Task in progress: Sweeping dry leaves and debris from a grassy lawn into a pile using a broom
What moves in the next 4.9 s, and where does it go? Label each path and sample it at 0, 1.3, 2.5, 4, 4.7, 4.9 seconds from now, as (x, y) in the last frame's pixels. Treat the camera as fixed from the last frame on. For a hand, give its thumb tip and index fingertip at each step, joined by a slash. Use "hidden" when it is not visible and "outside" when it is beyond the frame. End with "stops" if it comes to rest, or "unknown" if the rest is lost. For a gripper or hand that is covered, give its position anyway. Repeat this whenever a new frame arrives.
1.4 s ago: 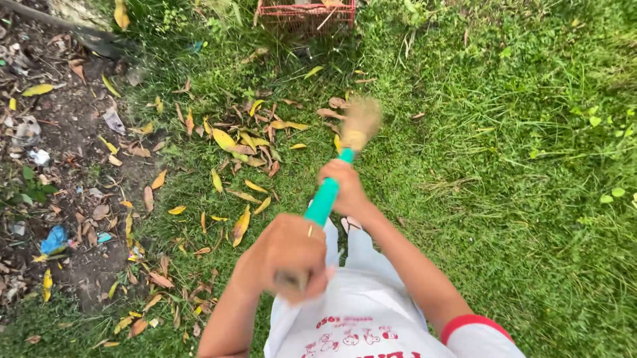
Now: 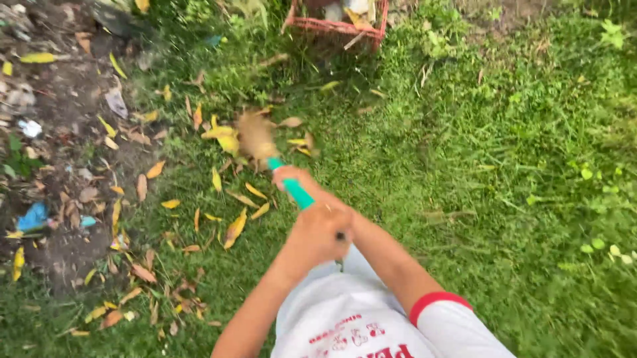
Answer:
straw broom with green handle: (283, 176) (309, 172) (194, 228) (214, 227) (187, 211) (199, 187)
yellow and brown dry leaves: (237, 149) (214, 136) (148, 172) (137, 168) stops
left hand: (342, 234)/(338, 236) (316, 244)/(298, 265) (180, 278)/(167, 298) (148, 269)/(141, 283) (97, 247)/(88, 263) (137, 210)/(125, 222)
right hand: (277, 181)/(275, 181) (296, 203)/(302, 200) (209, 242)/(213, 232) (240, 227)/(234, 223) (222, 216)/(212, 210) (231, 204)/(223, 193)

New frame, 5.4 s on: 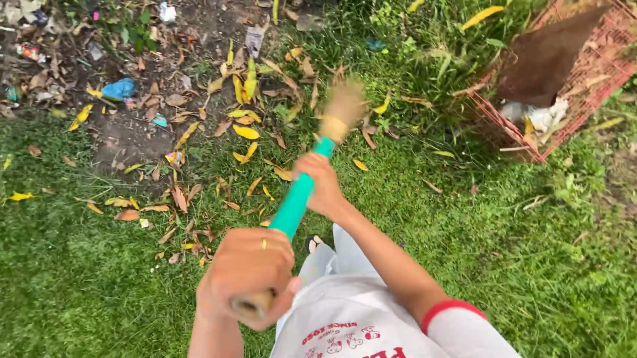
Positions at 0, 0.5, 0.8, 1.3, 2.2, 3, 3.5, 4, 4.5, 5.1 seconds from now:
straw broom with green handle: (315, 167) (303, 148) (309, 160) (323, 155) (311, 129) (281, 183) (316, 219) (222, 187) (261, 178) (286, 195)
yellow and brown dry leaves: (257, 104) (252, 96) (252, 87) (250, 93) (236, 90) (228, 117) (189, 130) (180, 132) (207, 109) (207, 109)
left hand: (304, 271)/(277, 286) (322, 210)/(311, 225) (345, 287)/(318, 304) (347, 227)/(334, 242) (354, 205)/(342, 219) (311, 269)/(307, 278) (288, 265)/(267, 275) (271, 288)/(252, 310) (272, 233)/(261, 246) (266, 243)/(252, 262)
right hand: (295, 181)/(296, 182) (290, 151)/(295, 157) (294, 181)/(299, 187) (316, 156)/(322, 164) (298, 139)/(308, 142) (275, 186)/(280, 196) (313, 214)/(312, 216) (226, 197)/(238, 202) (264, 172)/(273, 164) (283, 200)/(285, 201)

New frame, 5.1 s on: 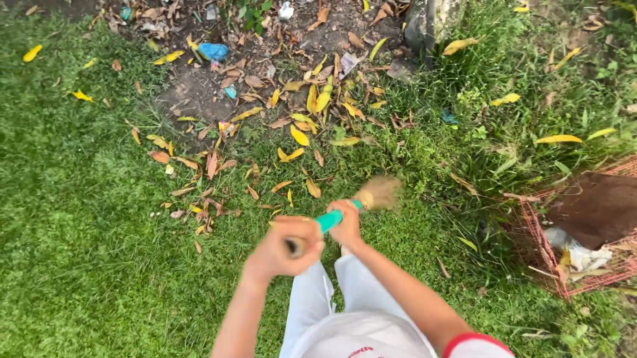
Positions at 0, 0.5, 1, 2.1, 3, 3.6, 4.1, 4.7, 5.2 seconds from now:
straw broom with green handle: (340, 213) (273, 188) (257, 210) (227, 248) (217, 266) (270, 242) (194, 314) (121, 331) (177, 241)
yellow and brown dry leaves: (311, 107) (292, 116) (274, 123) (248, 148) (242, 150) (263, 136) (244, 145) (244, 145) (194, 139)
left hand: (321, 249)/(302, 260) (279, 295)/(255, 316) (274, 278)/(259, 291) outside outside (231, 336)/(227, 355) outside outside (112, 304)/(123, 309)
right hand: (323, 214)/(325, 216) (263, 195)/(270, 201) (252, 201)/(264, 208) (241, 241)/(247, 239) (238, 257)/(241, 256) (281, 236)/(287, 233) (222, 302)/(226, 303) (175, 321)/(178, 314) (222, 246)/(210, 242)

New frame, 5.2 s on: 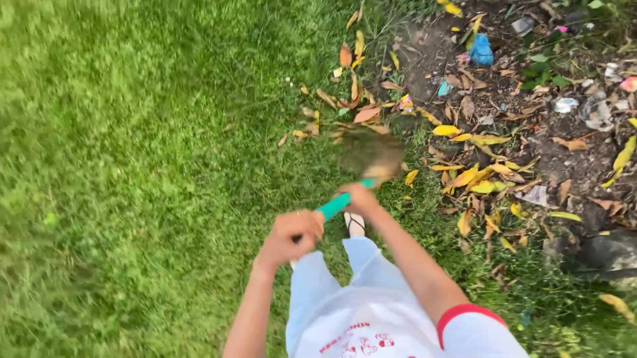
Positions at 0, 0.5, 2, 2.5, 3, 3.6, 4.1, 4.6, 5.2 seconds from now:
straw broom with green handle: (350, 196) (285, 210) (272, 195) (128, 214) (121, 204) (211, 154) (261, 106) (258, 61) (294, 85)
yellow and brown dry leaves: (473, 174) (474, 146) (401, 151) (341, 163) (341, 163) (320, 126) (396, 90) (424, 22) (455, 16)
left hand: (319, 230)/(319, 242) (214, 293)/(228, 305) (146, 242)/(117, 241) (128, 231)/(134, 239) (46, 271)/(43, 271) (77, 210)/(99, 213) (223, 105)/(223, 116) (256, 74)/(260, 86) (188, 93)/(191, 91)
right hand: (340, 209)/(336, 195) (277, 231)/(268, 218) (274, 217)/(269, 207) (153, 237)/(150, 232) (150, 222)/(152, 220) (220, 176)/(215, 168) (270, 137)/(263, 130) (255, 102)/(258, 97) (284, 121)/(277, 111)

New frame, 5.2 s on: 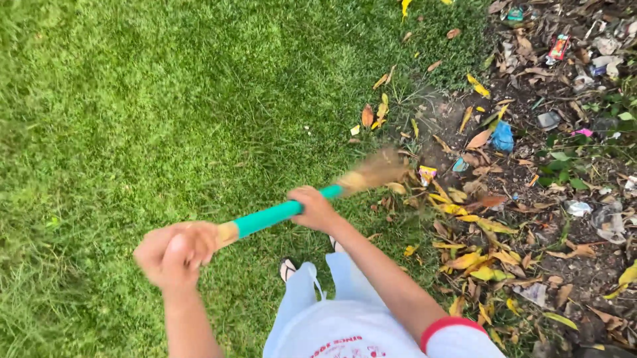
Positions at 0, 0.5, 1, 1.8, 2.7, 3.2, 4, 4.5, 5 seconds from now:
straw broom with green handle: (307, 203) (362, 239) (288, 301) (348, 346) (441, 337) (475, 309) (467, 249) (353, 181) (390, 186)
yellow and brown dry leaves: (473, 249) (482, 277) (479, 254) (479, 254) (479, 254) outside (561, 284) (584, 258) (553, 234)
left hand: (197, 242)/(200, 247) (338, 265)/(324, 279) outside outside outside (405, 334)/(391, 346) (428, 260)/(421, 270) (382, 233)/(363, 250) (287, 174)/(292, 188)
right hand: (293, 214)/(287, 204) (346, 244)/(342, 232) (276, 280)/(279, 283) (319, 317)/(320, 310) (393, 302)/(402, 307) (434, 291)/(436, 276) (435, 248)/(433, 235) (325, 184)/(326, 184) (369, 199)/(368, 187)

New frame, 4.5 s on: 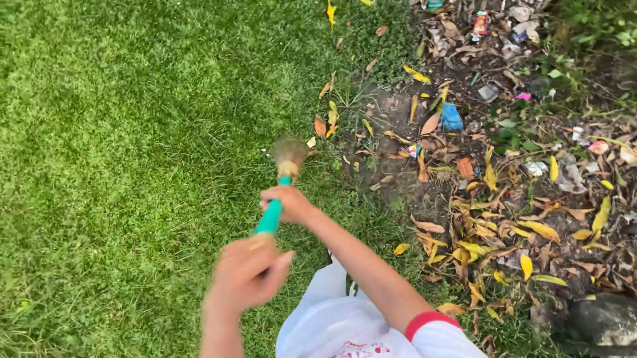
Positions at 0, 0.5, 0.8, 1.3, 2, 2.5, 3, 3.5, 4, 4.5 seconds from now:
straw broom with green handle: (278, 199) (331, 191) (283, 169) (315, 167) (344, 158) (368, 132) (408, 136) (490, 153) (516, 197) (552, 279)
yellow and brown dry leaves: (476, 234) (472, 209) (487, 186) (515, 151) (527, 165) (533, 171) (533, 171) (592, 175) (608, 207) outside
left hand: (287, 253)/(276, 273) (216, 206)/(223, 218) (290, 218)/(288, 222) (213, 215)/(227, 239) (239, 174)/(248, 194) (357, 136)/(358, 154) (484, 181)/(441, 191) (508, 159)/(479, 179) (541, 207)/(504, 210) (569, 315)/(565, 290)
right hand: (266, 205)/(267, 205) (321, 207)/(317, 196) (271, 190)/(274, 186) (296, 193)/(298, 188) (327, 179)/(320, 166) (351, 158)/(347, 148) (370, 164)/(378, 166) (439, 173)/(444, 170) (462, 208)/(466, 204) (488, 247)/(491, 259)

